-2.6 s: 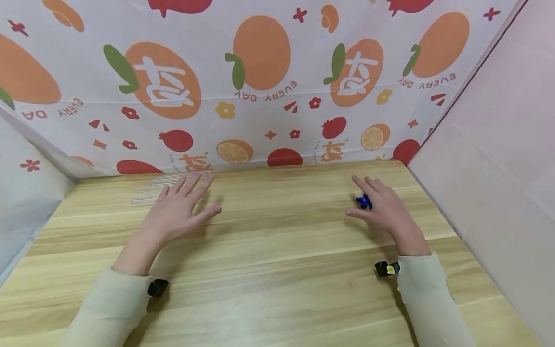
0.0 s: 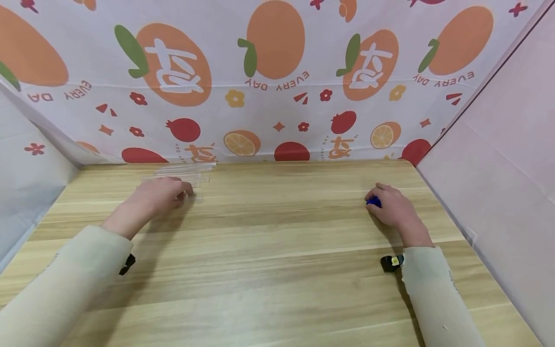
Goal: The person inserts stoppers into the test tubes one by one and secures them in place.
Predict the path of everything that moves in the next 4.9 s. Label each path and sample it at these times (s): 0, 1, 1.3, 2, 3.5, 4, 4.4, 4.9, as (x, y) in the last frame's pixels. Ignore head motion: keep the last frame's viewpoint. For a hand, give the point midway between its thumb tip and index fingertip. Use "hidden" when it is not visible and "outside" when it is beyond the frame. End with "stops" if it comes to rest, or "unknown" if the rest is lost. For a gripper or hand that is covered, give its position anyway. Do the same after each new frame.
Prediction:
clear test tube: hidden (181, 193) (209, 198) (246, 213) (263, 235) (263, 238) (263, 238) (270, 232)
blue stopper: (372, 201) (358, 189) (347, 183) (325, 185) (296, 201) (294, 206) (293, 205) (293, 198)
left hand: (170, 200) (194, 190) (218, 193) (247, 203) (266, 222) (266, 226) stops
right hand: (354, 203) (342, 191) (330, 185) (308, 186) (284, 202) (280, 207) (277, 207) (279, 196)

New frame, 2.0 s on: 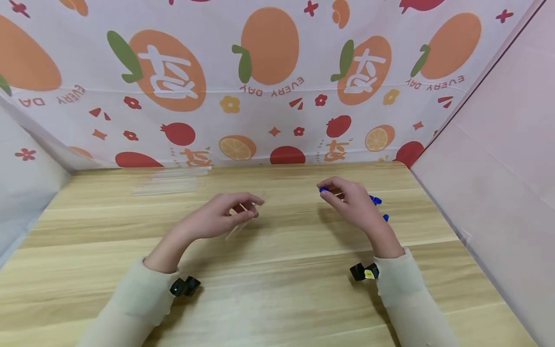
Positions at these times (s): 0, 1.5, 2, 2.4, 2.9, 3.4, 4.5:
clear test tube: (244, 221) (262, 243) (262, 245) (262, 246) (269, 240) stops
blue stopper: (323, 190) (295, 208) (293, 212) (292, 212) (292, 204) (292, 199) (288, 202)
left hand: (245, 211) (264, 229) (265, 233) stops
right hand: (306, 191) (282, 208) (279, 213) (275, 213) (278, 202) (281, 199) (276, 204)

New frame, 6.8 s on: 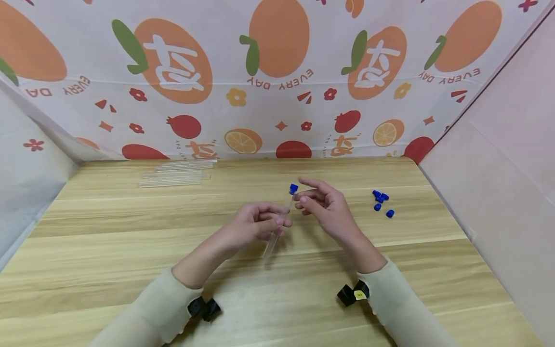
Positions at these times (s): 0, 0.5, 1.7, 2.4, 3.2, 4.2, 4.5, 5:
clear test tube: (278, 227) (271, 219) (282, 232) (282, 237) stops
blue stopper: (294, 189) (272, 179) (280, 197) (281, 203) stops
left hand: (271, 218) (260, 206) (262, 218) (262, 222) (262, 222) (248, 202) (228, 185) (193, 180)
right hand: (285, 190) (270, 209) (270, 215) (270, 219) (270, 220) (289, 206) (306, 197) (331, 196)

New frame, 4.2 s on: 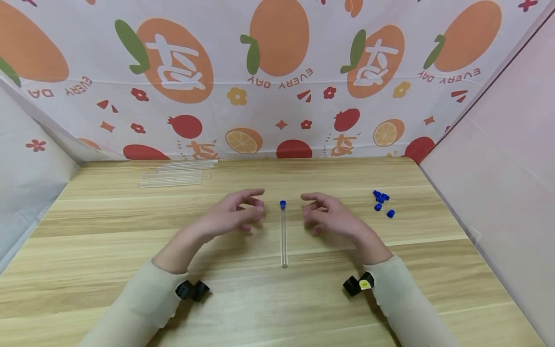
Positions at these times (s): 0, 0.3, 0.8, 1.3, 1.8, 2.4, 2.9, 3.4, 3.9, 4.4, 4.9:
clear test tube: (170, 184) (170, 184) (170, 184) (170, 184) (170, 184) (170, 184) (170, 188) (166, 193) (167, 193) (178, 193) (203, 200)
blue stopper: (378, 207) (378, 207) (378, 207) (378, 207) (378, 207) (378, 204) (377, 209) (377, 205) (374, 200) (363, 189) (341, 190)
left hand: (248, 201) (228, 184) (194, 179) (185, 186) (182, 188) (178, 192) (170, 194) (167, 202) (169, 196) (180, 192) (210, 197)
right hand: (289, 205) (306, 197) (331, 195) (350, 198) (360, 202) (362, 205) (363, 208) (362, 209) (360, 204) (348, 191) (324, 195)

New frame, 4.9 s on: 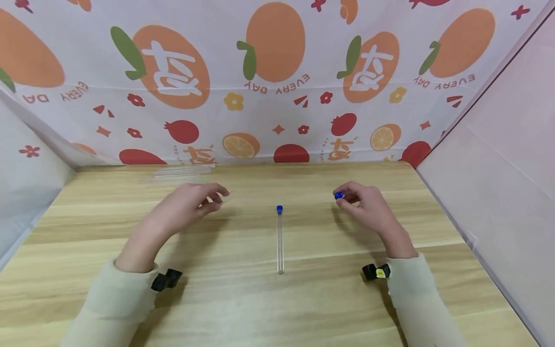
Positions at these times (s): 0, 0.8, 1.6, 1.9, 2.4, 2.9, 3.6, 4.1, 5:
clear test tube: (201, 206) (234, 224) (258, 236) (262, 240) (268, 244) (272, 245) (275, 240) (276, 241) (272, 244)
blue stopper: (339, 195) (315, 203) (308, 206) (308, 203) (298, 209) (298, 208) (297, 201) stops
left hand: (208, 203) (242, 216) (259, 226) (262, 227) (267, 233) (270, 231) stops
right hand: (322, 199) (298, 207) (290, 208) (292, 206) (285, 208) (282, 209) (285, 202) (281, 203) (279, 208)

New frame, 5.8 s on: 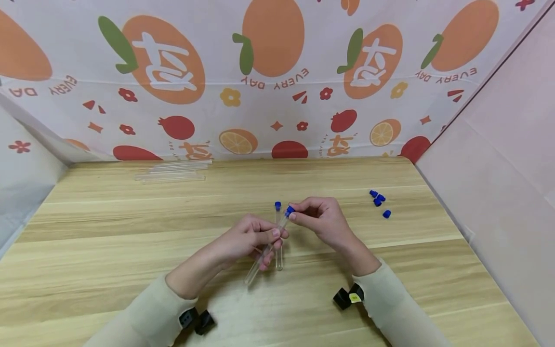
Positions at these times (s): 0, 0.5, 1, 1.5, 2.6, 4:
clear test tube: (267, 250) (268, 249) (268, 248) (273, 249) (284, 233) (303, 230)
blue stopper: (290, 211) (290, 211) (289, 209) (292, 208) (286, 193) (294, 195)
left hand: (270, 237) (271, 235) (272, 233) (275, 233) (271, 222) (281, 218)

